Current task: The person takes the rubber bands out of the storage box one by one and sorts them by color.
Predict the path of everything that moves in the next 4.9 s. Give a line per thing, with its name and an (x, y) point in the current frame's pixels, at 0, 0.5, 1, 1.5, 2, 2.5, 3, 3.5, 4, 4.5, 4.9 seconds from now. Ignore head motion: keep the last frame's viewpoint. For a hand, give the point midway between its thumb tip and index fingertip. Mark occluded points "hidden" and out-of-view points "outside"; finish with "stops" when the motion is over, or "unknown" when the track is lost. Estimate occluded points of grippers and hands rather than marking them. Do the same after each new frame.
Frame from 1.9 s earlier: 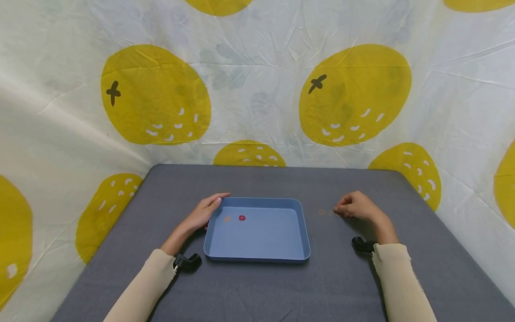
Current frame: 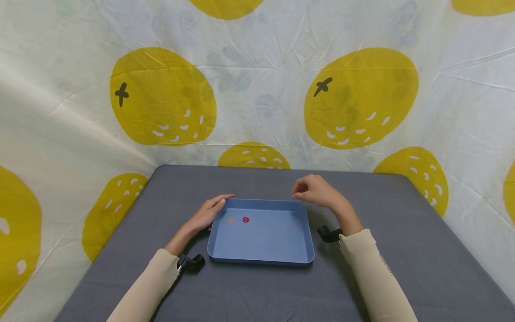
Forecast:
yellow rubber band: (231, 220) (231, 220) (231, 220) (231, 220) (231, 220) (231, 220) (231, 221) (232, 219) (233, 218) (241, 214) (250, 208)
right hand: (299, 198) (274, 203) (257, 208) (248, 211) (236, 216) (235, 220) (237, 220) (238, 218) (239, 215) (246, 212) (256, 208)

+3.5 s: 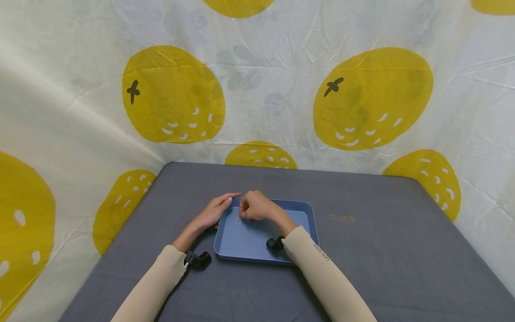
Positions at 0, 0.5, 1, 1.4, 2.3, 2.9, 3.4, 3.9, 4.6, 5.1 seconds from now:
yellow rubber band: (239, 218) (240, 217) (248, 213) (257, 207) (286, 204) (308, 203) (325, 206) (333, 215) (355, 216) (360, 218)
right hand: (245, 217) (246, 214) (253, 211) (264, 208) (293, 204) (316, 204) (333, 207) (341, 212) (361, 215) (368, 218)

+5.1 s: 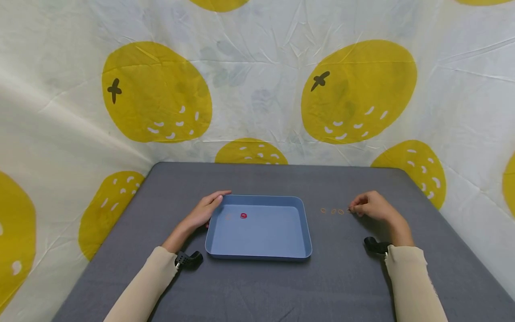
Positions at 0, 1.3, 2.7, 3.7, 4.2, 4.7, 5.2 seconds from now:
right hand: (357, 211) (356, 213) (344, 201) (286, 197) (247, 208) (231, 213) (233, 216)

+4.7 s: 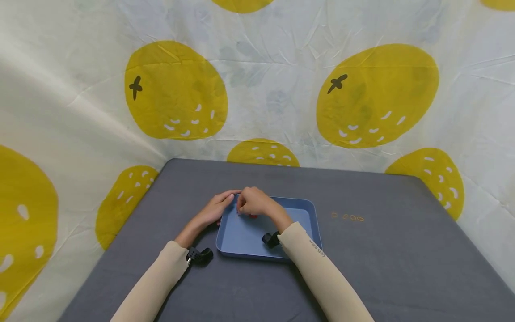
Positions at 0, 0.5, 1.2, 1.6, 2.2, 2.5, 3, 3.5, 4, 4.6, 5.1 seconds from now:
yellow rubber band: (239, 216) (239, 216) (241, 215) (250, 209) (278, 199) (299, 195) (320, 205) (327, 214) (334, 214) stops
right hand: (243, 212) (244, 215) (245, 212) (255, 208) (285, 199) (306, 195) (327, 204) (333, 211) (339, 212) stops

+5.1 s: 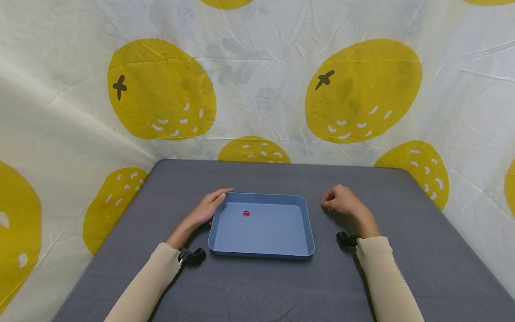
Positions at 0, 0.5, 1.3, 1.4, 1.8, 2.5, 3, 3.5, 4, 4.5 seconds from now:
right hand: (329, 206) (329, 205) (322, 198) (320, 197) (308, 196) (275, 196) (257, 203) (251, 209) stops

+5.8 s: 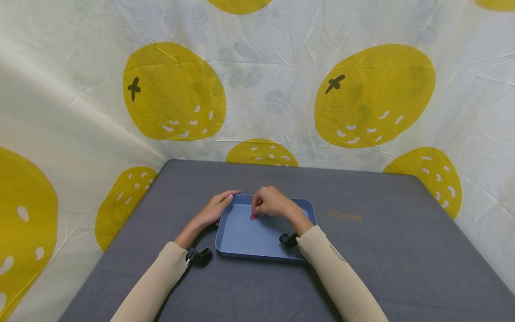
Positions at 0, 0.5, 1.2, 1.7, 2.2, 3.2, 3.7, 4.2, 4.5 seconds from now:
red rubber band: (253, 215) (261, 209) (282, 205) (305, 204) (323, 209) (331, 219) stops
right hand: (258, 213) (266, 209) (287, 204) (312, 203) (330, 209) (339, 220) stops

